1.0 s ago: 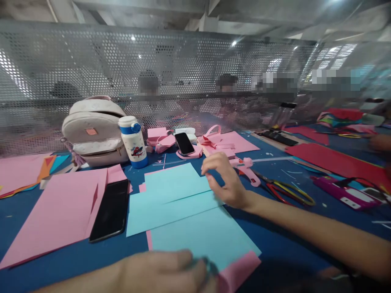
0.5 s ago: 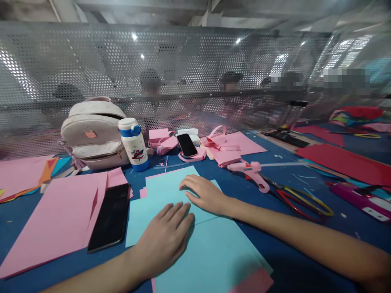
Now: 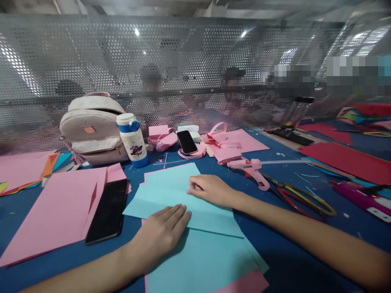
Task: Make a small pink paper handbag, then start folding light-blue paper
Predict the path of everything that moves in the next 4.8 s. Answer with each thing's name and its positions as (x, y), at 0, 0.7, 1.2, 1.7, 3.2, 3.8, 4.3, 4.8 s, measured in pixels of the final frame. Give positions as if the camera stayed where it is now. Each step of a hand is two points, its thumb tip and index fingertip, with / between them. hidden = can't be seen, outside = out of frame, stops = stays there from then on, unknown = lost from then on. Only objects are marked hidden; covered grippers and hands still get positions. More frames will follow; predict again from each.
folded light-blue paper: (183, 211) (204, 237) (204, 242) (200, 240) (191, 221) stops
white tissue: (188, 129) (188, 129) (188, 129) (188, 129) (188, 129) (185, 127) (184, 106) (183, 209)
left hand: (178, 225)/(191, 215) (187, 264)/(191, 222) (178, 230)/(168, 196) outside/(232, 274) (203, 255)/(213, 241) (199, 247)/(210, 235) (200, 249)/(214, 235) (171, 201)/(153, 155)
right hand: (187, 192)/(193, 192) (187, 203)/(193, 202) (186, 204)/(194, 205) (185, 206)/(196, 207) (199, 210)/(201, 200) (185, 128)/(186, 124) (187, 102)/(192, 99) (189, 186)/(191, 186)

